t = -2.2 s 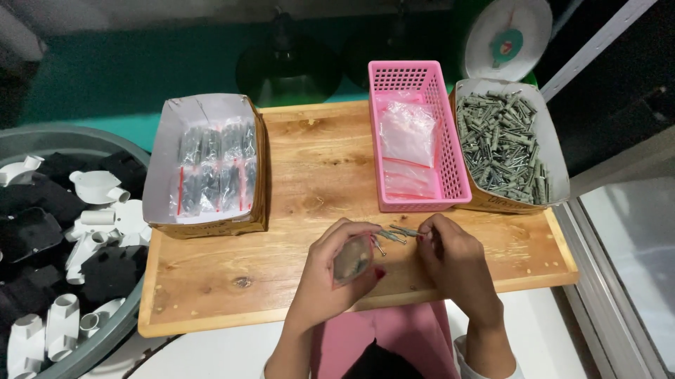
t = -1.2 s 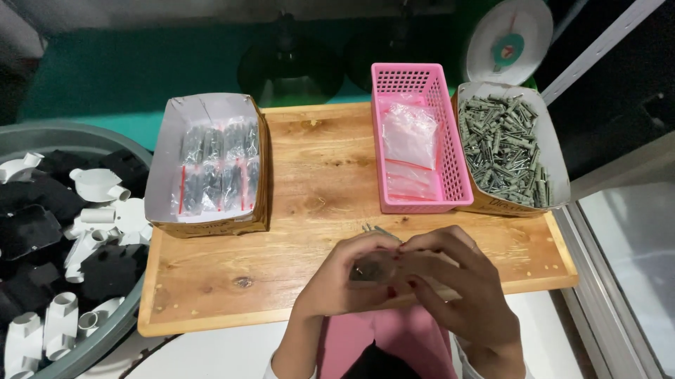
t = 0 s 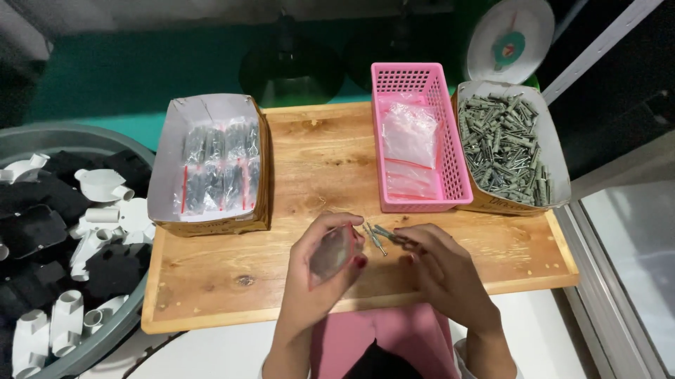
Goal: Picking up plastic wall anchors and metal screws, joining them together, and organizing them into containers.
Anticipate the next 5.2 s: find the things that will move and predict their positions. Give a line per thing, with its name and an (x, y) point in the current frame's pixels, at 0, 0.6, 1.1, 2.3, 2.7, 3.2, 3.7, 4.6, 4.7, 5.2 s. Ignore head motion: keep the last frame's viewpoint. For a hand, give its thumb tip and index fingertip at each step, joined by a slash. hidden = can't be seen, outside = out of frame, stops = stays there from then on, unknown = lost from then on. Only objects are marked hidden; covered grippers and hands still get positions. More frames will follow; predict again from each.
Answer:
clear zip bag with red seal: (331, 255) (370, 272) (379, 277) (354, 265) (327, 263) (330, 266) (332, 266) (388, 270) (386, 271) (382, 273)
gray wall anchor with screw: (389, 236) (406, 230) (406, 281) hidden hidden hidden hidden hidden hidden hidden
gray wall anchor with screw: (374, 239) (374, 239) (374, 239) (374, 239) (374, 239) (377, 249) (380, 258) hidden hidden hidden
left hand: (366, 256)/(362, 226) (402, 295)/(400, 259) (406, 300)/(407, 261) (345, 287)/(378, 228) (285, 281)/(309, 224) (318, 292)/(332, 234) (327, 291)/(343, 238) (414, 293)/(418, 256) (415, 295)/(423, 256) (411, 297)/(417, 266)
right hand: (413, 253)/(397, 233) (421, 237)/(421, 239) (412, 284)/(429, 284) (384, 266)/(372, 243) (357, 289)/(362, 230) (360, 284)/(359, 264) (377, 258)/(365, 245) (417, 288)/(410, 279) (398, 284)/(387, 280) (385, 259)/(399, 273)

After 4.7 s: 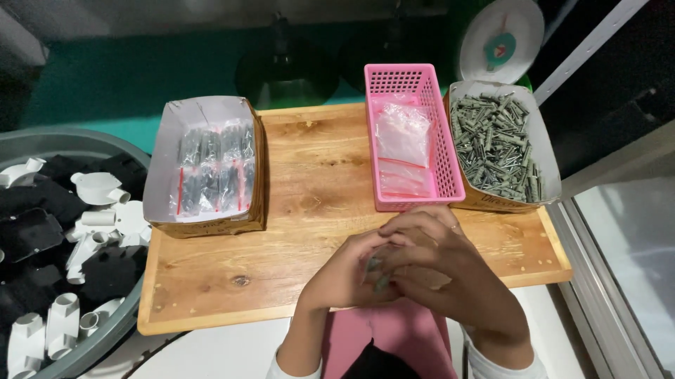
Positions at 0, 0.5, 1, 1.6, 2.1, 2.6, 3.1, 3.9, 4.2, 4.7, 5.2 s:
clear zip bag with red seal: (378, 265) (374, 267) (372, 253) (384, 246) (401, 259) (400, 265) (401, 266) (403, 262) (398, 263) (393, 248) (391, 253)
left hand: (406, 288)/(414, 250) (403, 291)/(409, 260) (351, 252)/(395, 218) (367, 240)/(379, 245) (392, 251)/(397, 241) (381, 250)/(395, 251) (403, 258)/(406, 252) (383, 247)/(408, 251) (365, 244)/(393, 255) (377, 247)/(382, 264) (380, 252)/(387, 259)
right hand: (389, 277)/(378, 273) (377, 253)/(390, 267) (371, 254)/(362, 241) (402, 239)/(411, 209) (431, 246)/(422, 244) (431, 249)/(419, 250) (414, 251)/(409, 256) (424, 247)/(408, 258) (428, 257)/(401, 228) (407, 240)/(396, 267) (407, 247)/(404, 272)

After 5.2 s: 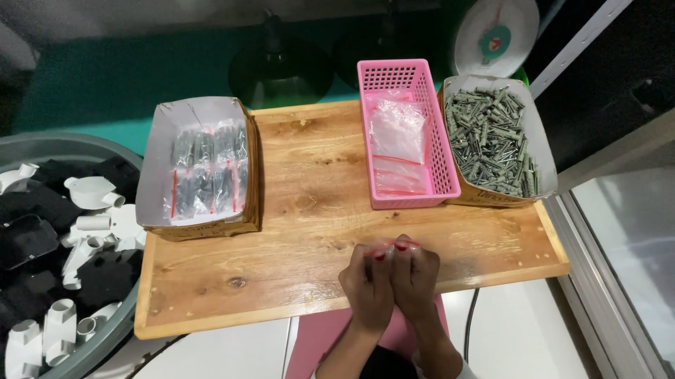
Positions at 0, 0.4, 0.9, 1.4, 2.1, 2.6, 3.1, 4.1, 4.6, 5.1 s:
clear zip bag with red seal: (388, 252) (387, 259) (390, 256) (390, 261) (384, 282) (382, 281) (388, 286) (386, 294) (384, 290) (385, 276)
left hand: (377, 251)/(384, 258) (377, 255)/(379, 279) (375, 253)/(380, 281) (398, 275)/(396, 252) (371, 283)/(361, 280) (355, 295)/(368, 283) (379, 276)/(364, 277) (348, 274)/(372, 265) (380, 286)/(371, 257) (381, 277)/(374, 254)
right hand: (404, 245)/(401, 270) (395, 246)/(391, 276) (396, 245)/(399, 280) (410, 248)/(392, 248) (399, 273)/(388, 266) (386, 299)/(386, 278) (384, 275)/(402, 276) (411, 286)/(390, 268) (395, 283)/(395, 270) (398, 271)/(401, 262)

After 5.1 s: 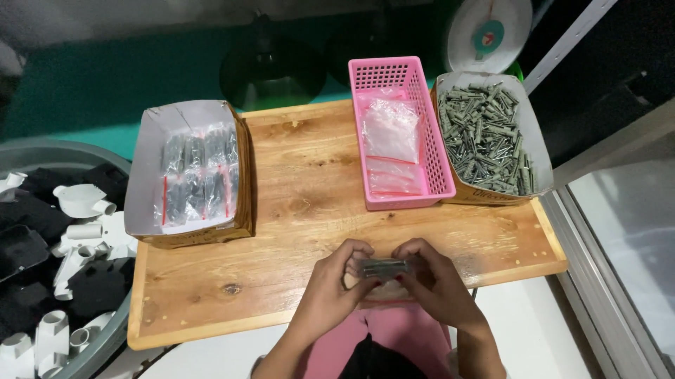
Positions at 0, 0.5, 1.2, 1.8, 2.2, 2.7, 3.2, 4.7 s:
clear zip bag with red seal: (383, 278) (384, 278) (392, 286) (366, 276) (361, 279) (362, 281) (350, 291) (145, 206)
left hand: (379, 280)/(372, 256) (373, 283)/(375, 264) (383, 311)/(393, 272) (355, 258)/(364, 275) (347, 262)/(352, 290) (348, 265)/(357, 289) (337, 270)/(344, 295) (46, 187)/(107, 167)
right hand: (396, 273)/(399, 263) (396, 274)/(397, 264) (411, 281)/(404, 285) (375, 246)/(382, 277) (380, 252)/(381, 282) (377, 251)/(380, 282) (372, 257)/(372, 287) (178, 215)/(167, 207)

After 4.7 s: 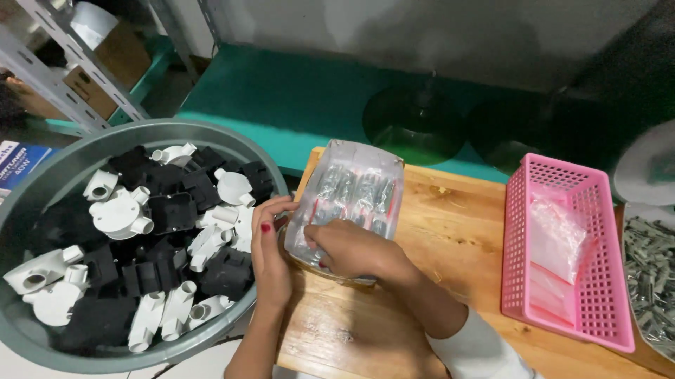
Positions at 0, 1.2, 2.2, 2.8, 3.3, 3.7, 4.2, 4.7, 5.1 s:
clear zip bag with red seal: (314, 253) (330, 267) (390, 280) stops
gray wall anchor with screw: hidden hidden hidden hidden hidden (666, 373) (553, 376) (557, 376) (560, 375)
left hand: (261, 219)/(297, 207) (253, 224)/(288, 215) (658, 296)/outside (649, 297)/(646, 291) outside (650, 374)/(670, 357) (531, 376)/(528, 369) (667, 341)/(674, 333) (670, 325)/(671, 326)
right hand: (326, 263)/(315, 247) (336, 254)/(327, 231) outside (666, 315)/(664, 301) outside (656, 375)/(673, 371) outside/(548, 364) outside outside

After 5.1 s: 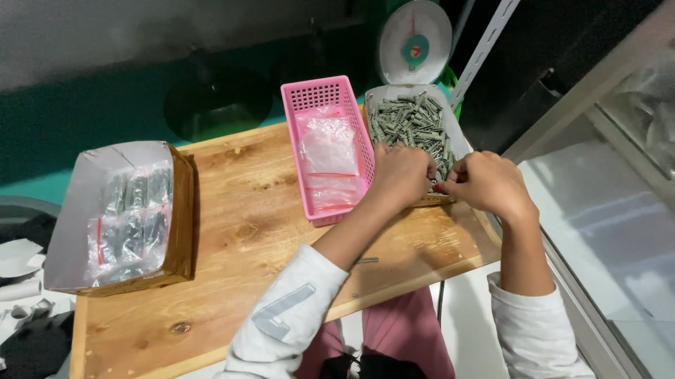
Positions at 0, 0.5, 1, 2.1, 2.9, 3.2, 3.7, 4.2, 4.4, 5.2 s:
gray wall anchor with screw: hidden (427, 180) hidden (369, 243) (369, 243) (369, 243) (369, 243) (369, 243) (369, 243) hidden
gray wall anchor with screw: hidden hidden hidden (425, 184) (383, 258) (386, 250) (376, 256) stops
left hand: (426, 181)/(426, 182) (417, 185)/(416, 182) (368, 253)/(370, 252) (416, 181)/(413, 182) (354, 261)/(363, 260) (384, 255)/(374, 246) (413, 179)/(414, 177) (408, 174)/(406, 177) (419, 179)/(417, 175) (405, 216)/(404, 211)
right hand: (443, 189)/(452, 193) (438, 178)/(438, 178) (386, 251)/(388, 258) (438, 186)/(431, 182) (379, 263)/(375, 258) (391, 252)/(383, 239) (432, 186)/(426, 177) (425, 179)/(419, 168) (431, 184)/(431, 176) (390, 248)/(393, 244)

